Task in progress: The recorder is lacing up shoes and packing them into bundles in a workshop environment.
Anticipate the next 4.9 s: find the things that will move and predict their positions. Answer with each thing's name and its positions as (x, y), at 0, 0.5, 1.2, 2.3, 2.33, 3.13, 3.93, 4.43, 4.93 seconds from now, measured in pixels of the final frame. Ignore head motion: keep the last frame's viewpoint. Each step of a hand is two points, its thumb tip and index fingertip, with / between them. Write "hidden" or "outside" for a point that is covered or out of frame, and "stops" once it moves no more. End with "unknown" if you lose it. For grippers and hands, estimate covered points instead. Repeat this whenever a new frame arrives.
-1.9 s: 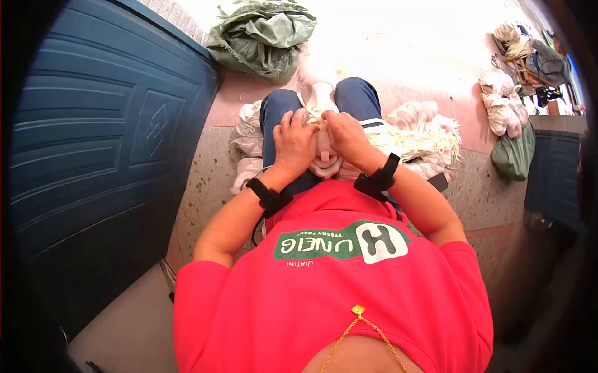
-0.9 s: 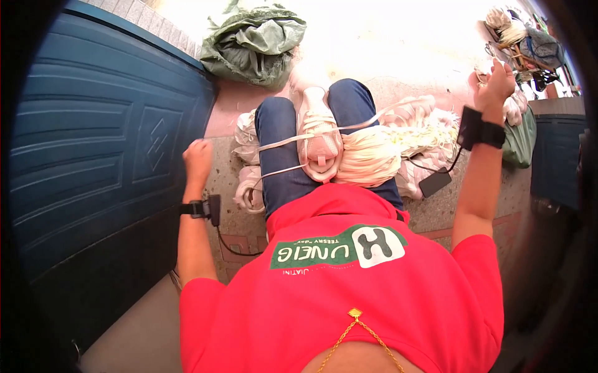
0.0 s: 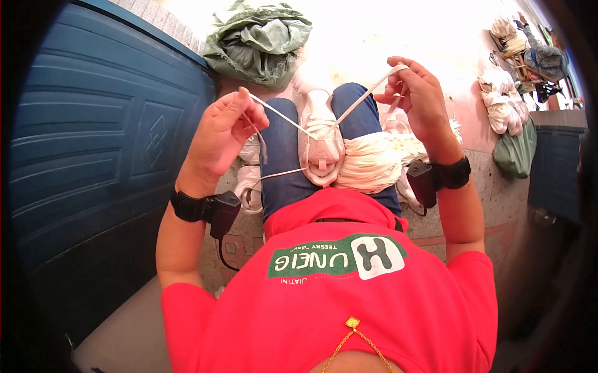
left hand: (248, 95)/(259, 114) (265, 139)/(269, 127) (295, 144)/(294, 145) (310, 152)/(301, 147) (309, 151)/(301, 147) (306, 137)/(303, 135) (295, 136)/(294, 133) (300, 134)/(296, 135) (300, 136)/(297, 138)
right hand: (399, 70)/(386, 63) (377, 120)/(383, 110) (355, 138)/(352, 138) (343, 143)/(345, 140) (343, 142)/(345, 138) (347, 108)/(351, 108) (346, 132)/(342, 128) (323, 139)/(327, 145) (313, 147)/(318, 142)

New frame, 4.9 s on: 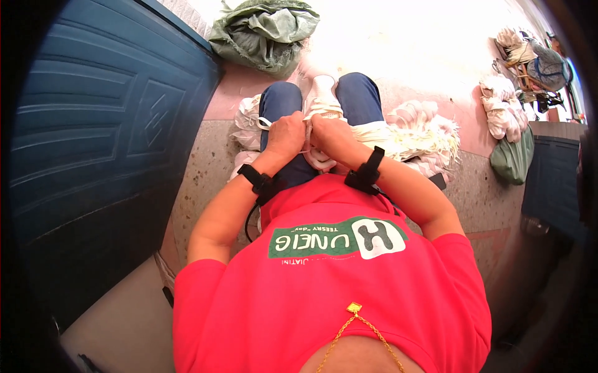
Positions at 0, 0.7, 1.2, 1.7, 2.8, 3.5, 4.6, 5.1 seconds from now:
flat white shoelace: (321, 112) (337, 112) (333, 113) (328, 113) (324, 115) (324, 114) (330, 104) (318, 118)
left hand: (303, 120)/(300, 122) (313, 121)/(315, 125) (207, 51)/(222, 51) (307, 117)/(311, 115) (302, 123)/(301, 124) (307, 135)/(305, 133) (332, 102)/(327, 102) (280, 117)/(281, 117)
right hand: (314, 132)/(320, 128) (476, 75)/(471, 75) (444, 47)/(444, 58) (357, 129)/(355, 127) (349, 132)/(350, 132) (342, 136)/(345, 132) (337, 98)/(339, 95) (367, 92)/(370, 82)

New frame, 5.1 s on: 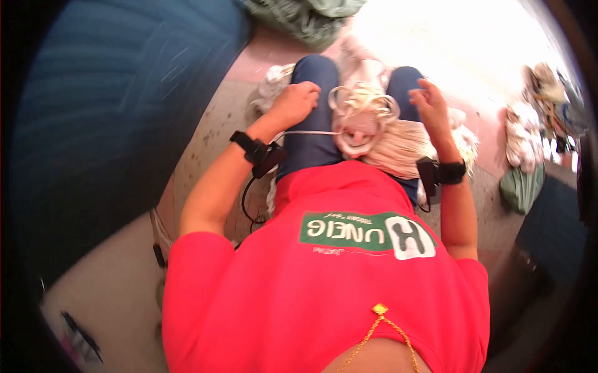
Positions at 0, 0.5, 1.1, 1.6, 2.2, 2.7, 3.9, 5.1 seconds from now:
bundle of laced pink shoe uppers: (360, 112) (357, 109) (246, 56) (148, 198) (222, 337) hidden hidden hidden
green woven sack: (304, 17) (304, 17) (304, 17) (304, 17) (304, 17) (304, 17) (304, 17) outside
left hand: (318, 93)/(318, 92) (330, 134)/(324, 112) (178, 26)/(180, 30) (78, 248)/(81, 251) (216, 339)/(221, 341) (86, 231)/(86, 216) unknown
right hand: (413, 90)/(416, 80) (374, 92)/(360, 91) (383, 52)/(376, 52) (402, 59)/(401, 61) (399, 47)/(397, 47) (386, 69)/(382, 66) (399, 70)/(393, 70) (326, 20)/(316, 16)

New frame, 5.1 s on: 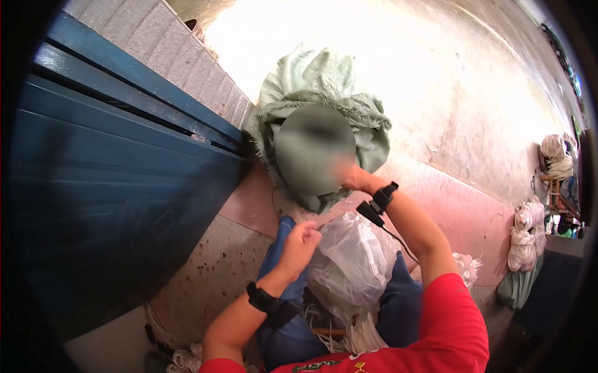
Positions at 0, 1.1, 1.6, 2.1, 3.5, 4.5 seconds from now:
green woven sack: (320, 129) (385, 202) (386, 208) (388, 204) (327, 233) (335, 337)
bundle of unlaced pink shoe uppers: hidden hidden (365, 198) (374, 195) (418, 113) (403, 162)
left hand: (319, 234)/(315, 222) (335, 251)/(334, 224) (339, 253)/(336, 234) (331, 256)/(329, 236) (293, 239)/(297, 229) (314, 239)/(326, 200)
right hand: (337, 180)/(325, 171) (396, 192)/(394, 188) (384, 197)/(379, 194) (367, 206)/(374, 203) unknown

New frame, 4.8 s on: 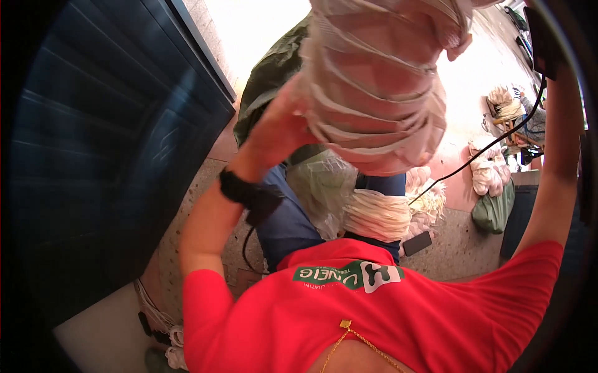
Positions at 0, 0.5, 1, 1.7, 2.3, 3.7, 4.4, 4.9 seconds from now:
bundle of unlaced pink shoe uppers: (376, 84) (382, 45) (335, 96) (322, 108) (323, 110) (320, 101) (317, 107) (316, 101)
left hand: (292, 88)/(311, 75) (289, 62)/(283, 70) (330, 95)/(328, 90) (288, 131)/(289, 115) (281, 145)/(278, 133) (312, 117)/(316, 113) (323, 128)/(323, 129) (327, 114)/(325, 121)

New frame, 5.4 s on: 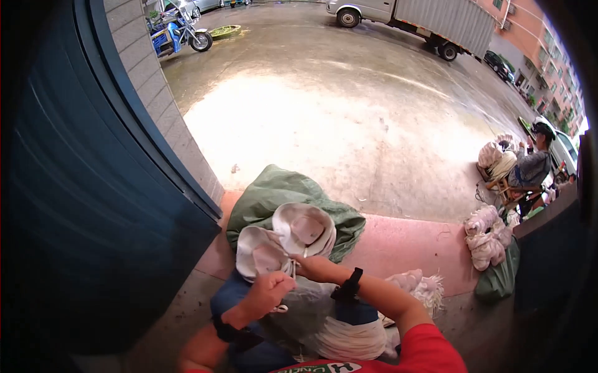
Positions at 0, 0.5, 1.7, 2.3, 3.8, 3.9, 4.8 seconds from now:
left hand: (294, 283)/(295, 289) (216, 217)/(228, 223) (307, 267)/(308, 266) (294, 269)/(294, 270) (296, 258)/(298, 262) (296, 258)/(298, 262) (293, 292)/(293, 291)
right hand: (295, 272)/(293, 264) (304, 289)/(305, 288) (330, 240)/(326, 244) (322, 234)/(328, 245) (308, 245)/(307, 252) (310, 245)/(308, 253) (297, 274)/(293, 273)

